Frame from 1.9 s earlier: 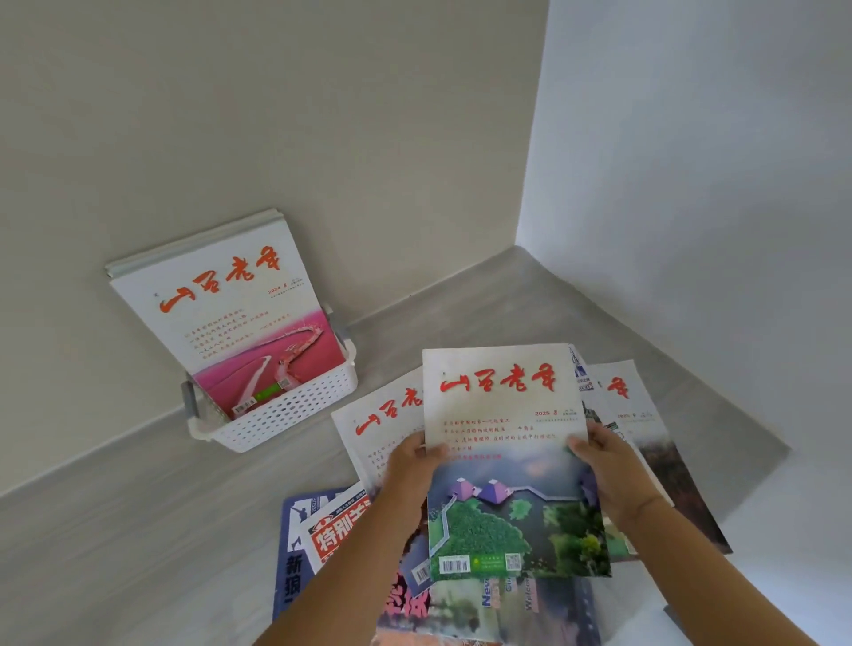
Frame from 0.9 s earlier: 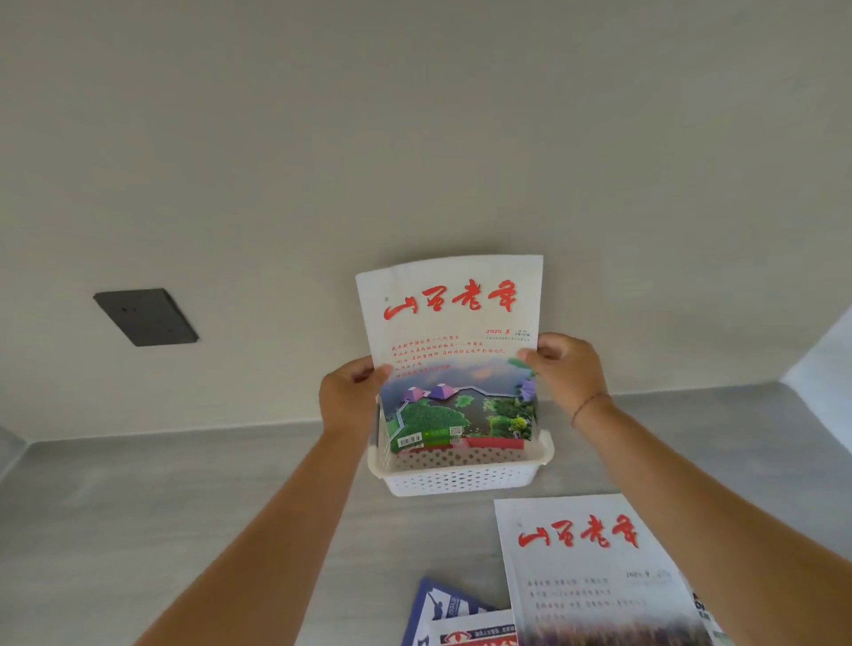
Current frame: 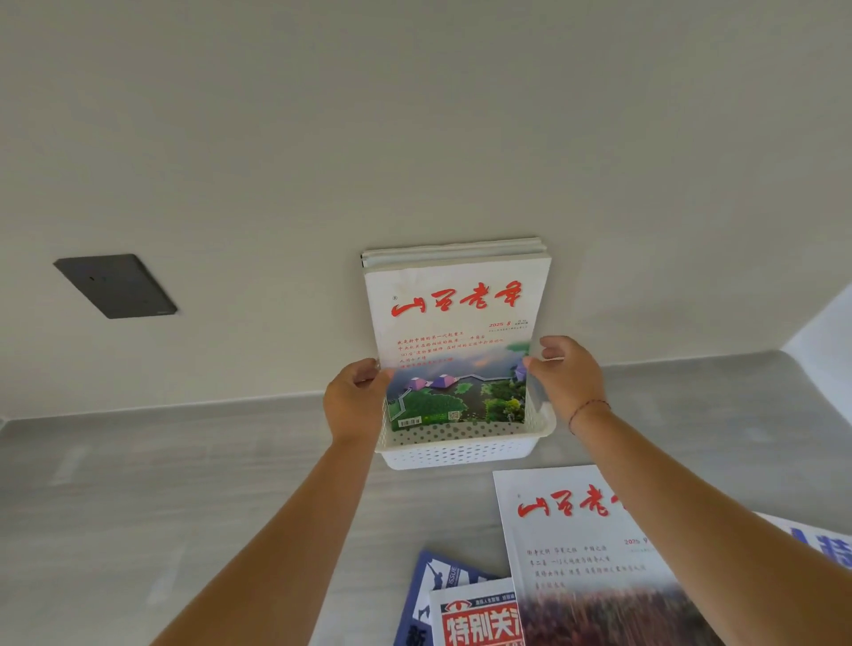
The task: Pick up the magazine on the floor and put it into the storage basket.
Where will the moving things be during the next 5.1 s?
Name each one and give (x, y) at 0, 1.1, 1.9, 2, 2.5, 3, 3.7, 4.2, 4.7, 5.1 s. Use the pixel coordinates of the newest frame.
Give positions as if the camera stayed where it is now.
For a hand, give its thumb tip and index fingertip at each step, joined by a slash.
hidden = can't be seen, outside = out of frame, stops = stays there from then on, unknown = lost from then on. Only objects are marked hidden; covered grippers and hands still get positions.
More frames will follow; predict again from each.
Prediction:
white magazine with green landscape cover: (457, 349) (458, 407) (458, 407) (458, 407) (458, 407) hidden hidden hidden hidden hidden
white magazine with autumn forest cover: (596, 573) (612, 642) (592, 540) (570, 477) (462, 328) (461, 358) (463, 365) (462, 459) stops
left hand: (387, 366)/(375, 361) (563, 614)/(547, 580) (495, 527)/(503, 504) (454, 466)/(465, 452) (382, 343)/(384, 333) (391, 363)/(372, 359) (396, 375)/(379, 367) (477, 608)/(452, 578) outside outside
right hand: (528, 355)/(536, 342) outside/(709, 626) (646, 566)/(629, 538) (629, 495)/(616, 470) (528, 328)/(527, 320) (524, 358)/(536, 349) (532, 372)/(544, 352) outside/(629, 604) outside outside

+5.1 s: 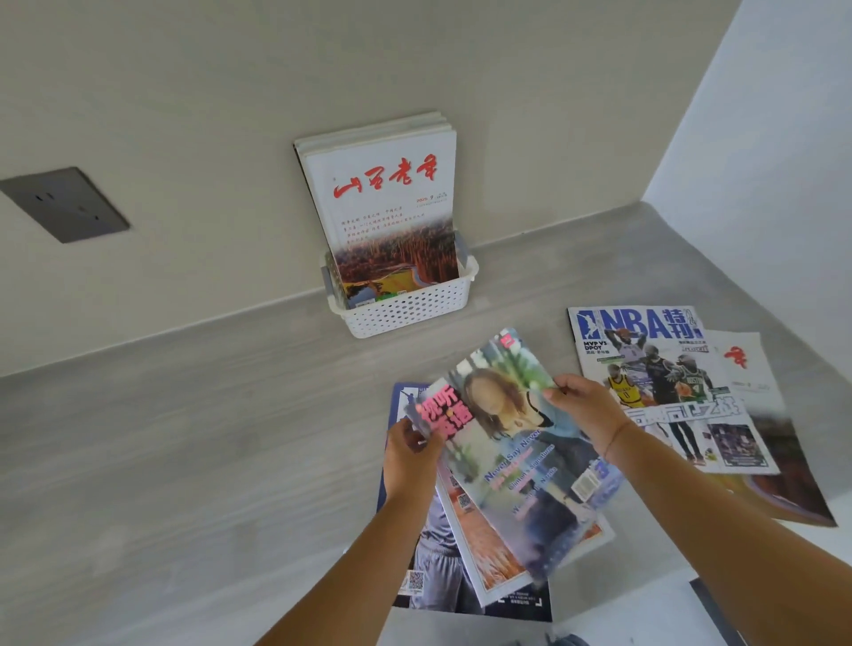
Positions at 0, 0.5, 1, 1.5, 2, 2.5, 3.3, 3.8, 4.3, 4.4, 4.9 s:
magazine with woman on cover: (516, 450) (446, 303) (386, 172) (387, 219) (386, 216) (387, 227) (387, 227) hidden hidden hidden hidden
Special Focus magazine with pink-orange cover: (490, 539) (490, 539) (490, 539) (490, 539) (490, 539) (502, 464) (499, 437) (403, 182) (383, 193) stops
left hand: (439, 431)/(429, 429) (397, 333)/(402, 330) (334, 213)/(332, 202) (334, 245)/(329, 245) (332, 261)/(324, 262) (404, 421)/(392, 421) (444, 426)/(452, 414) (342, 228)/(341, 218) (334, 233)/(335, 225) (334, 239)/(332, 235) (334, 244)/(336, 239)
right hand: (544, 394)/(541, 398) (500, 310)/(504, 318) (442, 188)/(438, 192) (439, 224)/(436, 221) (453, 245)/(450, 242) (530, 421)/(539, 405) (527, 431)/(524, 434) (467, 218)/(470, 222) (440, 224)/(433, 224) (439, 228)/(433, 228) (439, 233)/(438, 230)

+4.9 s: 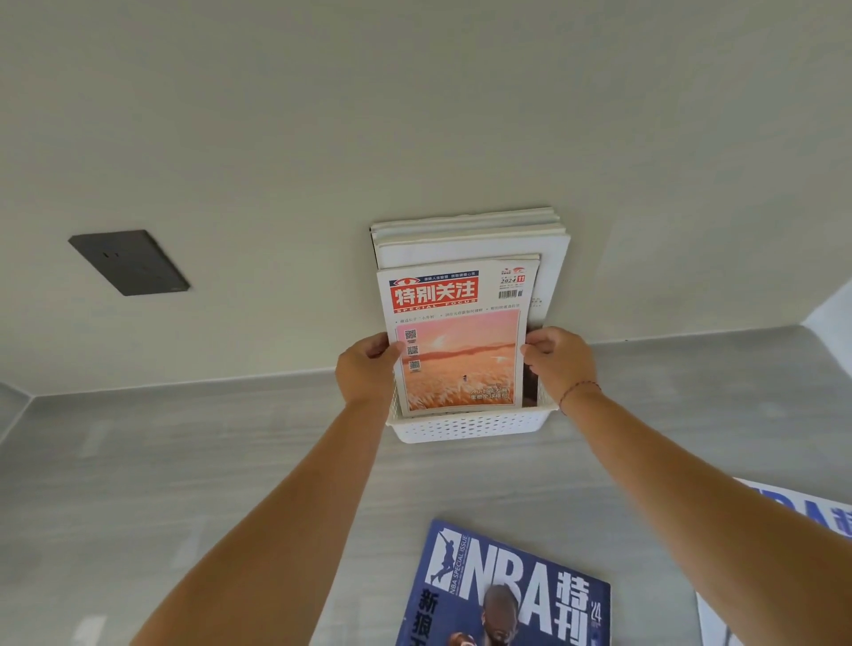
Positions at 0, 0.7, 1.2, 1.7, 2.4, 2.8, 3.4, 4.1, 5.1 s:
Special Focus magazine with pink-orange cover: (459, 337) (447, 409) (447, 409) (447, 409) (447, 409) (447, 409) hidden hidden hidden
dark blue NBA magazine: (506, 602) (506, 602) (496, 617) (497, 622) (503, 348) (476, 288) (470, 335) (468, 332) (480, 340)
white NBA magazine: (799, 513) (799, 513) (799, 513) (799, 513) (799, 513) (799, 513) (799, 513) (799, 513) outside
left hand: (397, 340)/(400, 333) (410, 563)/(391, 540) outside (438, 638)/(439, 620) (399, 376)/(395, 366) (384, 292)/(381, 282) (393, 348)/(394, 334) (398, 348)/(405, 336) (753, 604)/(724, 582)
right hand: (525, 344)/(524, 338) (587, 636)/(602, 611) outside outside (589, 405)/(588, 396) (558, 297)/(559, 300) (546, 330)/(542, 325) (547, 328)/(547, 318) outside

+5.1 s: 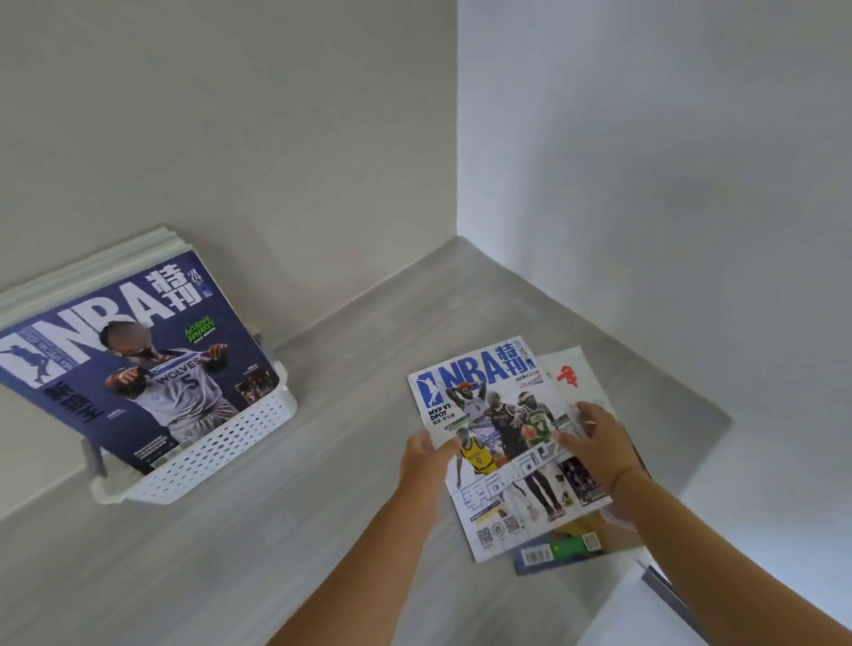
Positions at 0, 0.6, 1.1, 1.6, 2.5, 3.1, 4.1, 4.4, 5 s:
white NBA magazine: (506, 444) (519, 423) (361, 361) (162, 311) (222, 360) (230, 359) (147, 364) stops
white magazine with autumn forest cover: (586, 459) (586, 459) (586, 459) (586, 459) hidden hidden (541, 459) (572, 457) (542, 399)
left hand: (460, 438)/(447, 437) (473, 429)/(474, 410) (279, 404)/(281, 389) (28, 393)/(19, 377) (99, 427)/(88, 420) (89, 430)/(102, 416) (473, 459)/(446, 450) (513, 442)/(499, 446) (482, 404)/(478, 392)
right hand: (552, 434)/(572, 407) (554, 414)/(565, 395) (418, 355)/(409, 347) (207, 288)/(204, 277) (245, 334)/(249, 327) (236, 317)/(242, 318) (569, 438)/(596, 408) (595, 450)/(620, 425) (570, 425)/(567, 410)

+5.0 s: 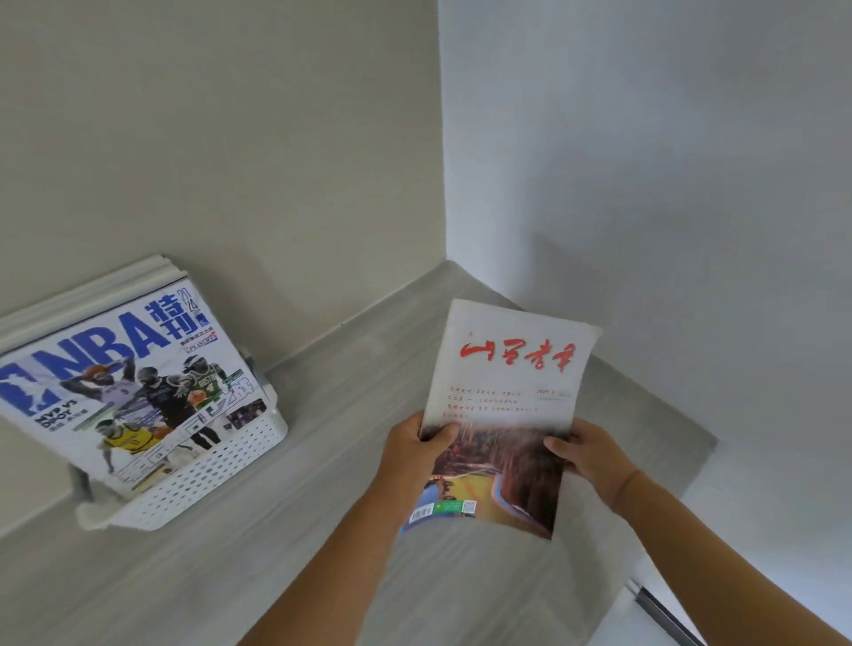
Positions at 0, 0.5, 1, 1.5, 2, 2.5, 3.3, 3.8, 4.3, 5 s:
white magazine with autumn forest cover: (499, 420) (204, 358) (115, 390) (146, 400) (156, 400) (155, 403) (454, 362) (595, 337) (604, 323) (600, 326)
white perforated storage basket with magazines: (193, 477) (193, 477) (193, 477) (193, 477) (180, 476) (177, 475) (438, 450) (541, 416) (551, 397) (547, 400)
left hand: (454, 425)/(450, 413) (123, 418)/(133, 404) (27, 456)/(23, 457) (51, 463)/(52, 456) (110, 445)/(56, 439) (112, 447)/(75, 433) (410, 375)/(391, 343) (546, 333)/(539, 300) (556, 322)/(552, 293) (542, 316)/(533, 303)
right hand: (543, 442)/(540, 427) (296, 354)/(291, 350) (195, 360)/(196, 356) (224, 366)/(229, 361) (198, 381)/(216, 344) (182, 386)/(191, 356) (482, 372)/(499, 344) (619, 364)/(656, 356) (627, 347)/(670, 344) (634, 371)/(648, 380)

